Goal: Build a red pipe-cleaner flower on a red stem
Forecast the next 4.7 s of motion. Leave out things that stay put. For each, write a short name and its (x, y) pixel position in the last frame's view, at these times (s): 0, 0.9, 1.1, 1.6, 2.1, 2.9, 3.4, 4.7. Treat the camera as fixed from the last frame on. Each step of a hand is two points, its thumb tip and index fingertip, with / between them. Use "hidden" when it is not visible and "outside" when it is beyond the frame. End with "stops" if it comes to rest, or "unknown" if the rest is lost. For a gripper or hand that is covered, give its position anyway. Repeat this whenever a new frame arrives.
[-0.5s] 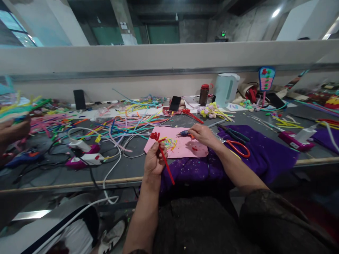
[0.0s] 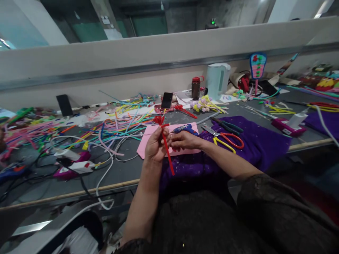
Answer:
red pipe-cleaner flower with stem: (165, 141) (106, 147) (119, 147) (159, 151) (163, 153) (164, 155) stops
blue hot glue gun: (185, 129) (180, 130) (179, 131) (175, 132) (175, 132) (182, 129) (183, 116) (175, 135)
left hand: (162, 127)/(164, 132) (92, 131)/(98, 134) (109, 131)/(113, 134) (155, 136)/(156, 140) (160, 140)/(161, 143) (161, 141)/(162, 144) stops
right hand: (171, 146)/(168, 147) (185, 129)/(186, 133) (180, 131)/(183, 137) (177, 131)/(173, 137) (191, 121)/(191, 121) (188, 134)/(192, 133) (191, 116)/(192, 121) (183, 142)/(183, 139)

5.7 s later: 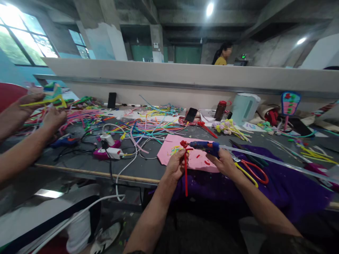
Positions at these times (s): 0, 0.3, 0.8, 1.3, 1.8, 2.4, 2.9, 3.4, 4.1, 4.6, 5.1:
red pipe-cleaner flower with stem: (186, 164) (185, 164) (186, 165) (186, 165) (185, 164) (187, 166) (187, 165) (186, 169) stops
blue hot glue gun: (207, 147) (207, 148) (208, 149) (209, 148) (216, 131) (202, 145) stops
left hand: (186, 150)/(186, 153) (185, 150)/(185, 153) (186, 150)/(186, 154) (186, 150)/(186, 154) (186, 150)/(186, 153) (189, 151)/(189, 155) (188, 150)/(189, 154) (192, 155)/(193, 158) (194, 158)/(194, 163) (193, 159)/(194, 165) (191, 155)/(193, 159)
right hand: (208, 155)/(209, 155) (208, 156)/(208, 154) (208, 157)/(207, 153) (208, 156)/(208, 154) (216, 140)/(217, 144) (205, 144)/(206, 145) (196, 152)/(193, 151) (205, 147)/(203, 149) (199, 152)/(199, 153) (198, 151)/(199, 152) (203, 145)/(198, 141)

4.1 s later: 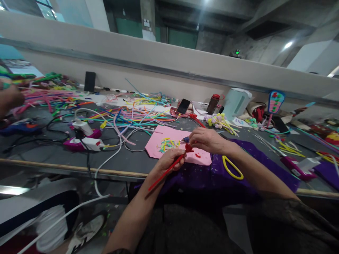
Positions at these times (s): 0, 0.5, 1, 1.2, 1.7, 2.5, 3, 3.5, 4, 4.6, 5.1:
red pipe-cleaner flower with stem: (173, 166) (173, 166) (173, 163) (174, 162) (179, 161) (179, 162) (180, 152) (180, 148) (179, 150) (178, 150) (182, 150)
left hand: (185, 152)/(185, 158) (185, 153)/(185, 159) (183, 148)/(184, 153) (179, 145)/(181, 148) (182, 148)/(183, 151) (183, 148)/(185, 151) (177, 144)/(175, 143) (179, 147)/(179, 143) (178, 146)/(178, 146) (178, 145)/(177, 149) (181, 148)/(182, 145)
right hand: (192, 146)/(191, 147) (190, 145)/(190, 146) (196, 138)/(191, 134) (196, 144)/(194, 144) (189, 141)/(188, 145) (188, 142)/(188, 146) (181, 151)/(181, 154) (181, 153)/(181, 157) (179, 155)/(180, 159) (179, 155)/(178, 156) (182, 151)/(182, 157)

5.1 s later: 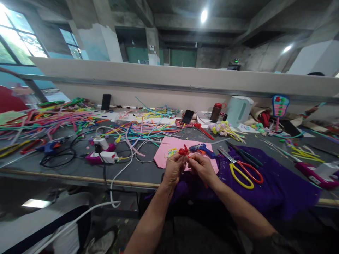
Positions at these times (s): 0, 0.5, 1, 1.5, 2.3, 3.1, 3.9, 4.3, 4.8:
red pipe-cleaner flower with stem: (188, 159) (191, 159) (190, 159) (189, 159) (186, 164) (186, 168) (184, 163) (184, 163) (188, 162)
blue hot glue gun: (201, 149) (201, 149) (201, 149) (201, 149) (201, 149) (203, 145) (211, 135) (208, 138) (204, 140)
left hand: (188, 156)/(188, 153) (190, 158)/(189, 153) (182, 151)/(184, 157) (186, 155)/(185, 157) (184, 153)/(185, 153) (188, 154)/(190, 156) (183, 151)/(184, 151) (180, 151)/(181, 151) (185, 153)/(186, 152)
right hand: (189, 160)/(189, 165) (190, 158)/(190, 164) (190, 159)/(190, 164) (188, 161)/(189, 164) (213, 147)/(210, 148) (208, 151)/(209, 150) (214, 143)/(213, 138) (213, 145)/(212, 139) (209, 148)/(208, 142)

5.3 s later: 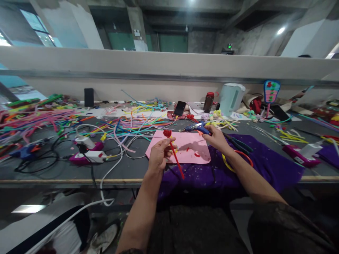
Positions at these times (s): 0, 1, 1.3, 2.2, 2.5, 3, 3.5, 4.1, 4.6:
red pipe-cleaner flower with stem: (174, 151) (168, 158) (174, 159) (180, 160) (181, 160) (181, 161) (181, 161) (180, 160) (184, 164)
blue hot glue gun: (200, 128) (208, 120) (207, 123) (201, 140) (198, 147) (197, 148) (196, 149) (205, 143) hidden
left hand: (170, 140)/(173, 140) (169, 141)/(172, 142) (171, 144)/(175, 144) (176, 148)/(177, 149) (177, 148)/(178, 150) (178, 150)/(178, 152) (178, 150)/(178, 152) (177, 149)/(176, 151) (181, 153)/(181, 154)
right hand: (204, 135)/(203, 129) (206, 129)/(206, 129) (204, 134)/(205, 129) (202, 154)/(202, 143) (201, 158)/(199, 150) (200, 160)/(200, 155) (199, 161)/(200, 157) (206, 154)/(205, 149) unknown

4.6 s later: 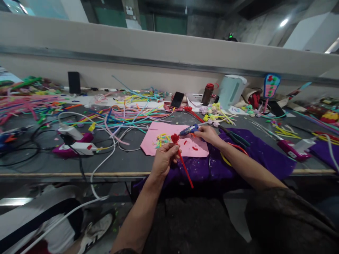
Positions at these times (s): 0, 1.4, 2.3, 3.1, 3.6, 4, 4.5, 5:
red pipe-cleaner flower with stem: (181, 158) (187, 158) (184, 162) (180, 166) (180, 165) (180, 166) (179, 169) (178, 170)
short red pipe-cleaner piece: (195, 149) (198, 144) (181, 146) (183, 149) (184, 146) (183, 148) (184, 144) (183, 145)
left hand: (179, 146)/(178, 147) (186, 148)/(185, 151) (181, 147)/(182, 153) (182, 151)/(182, 156) (181, 149)/(181, 156) (183, 150)/(182, 157) (184, 151)/(182, 157) (184, 154)/(182, 157)

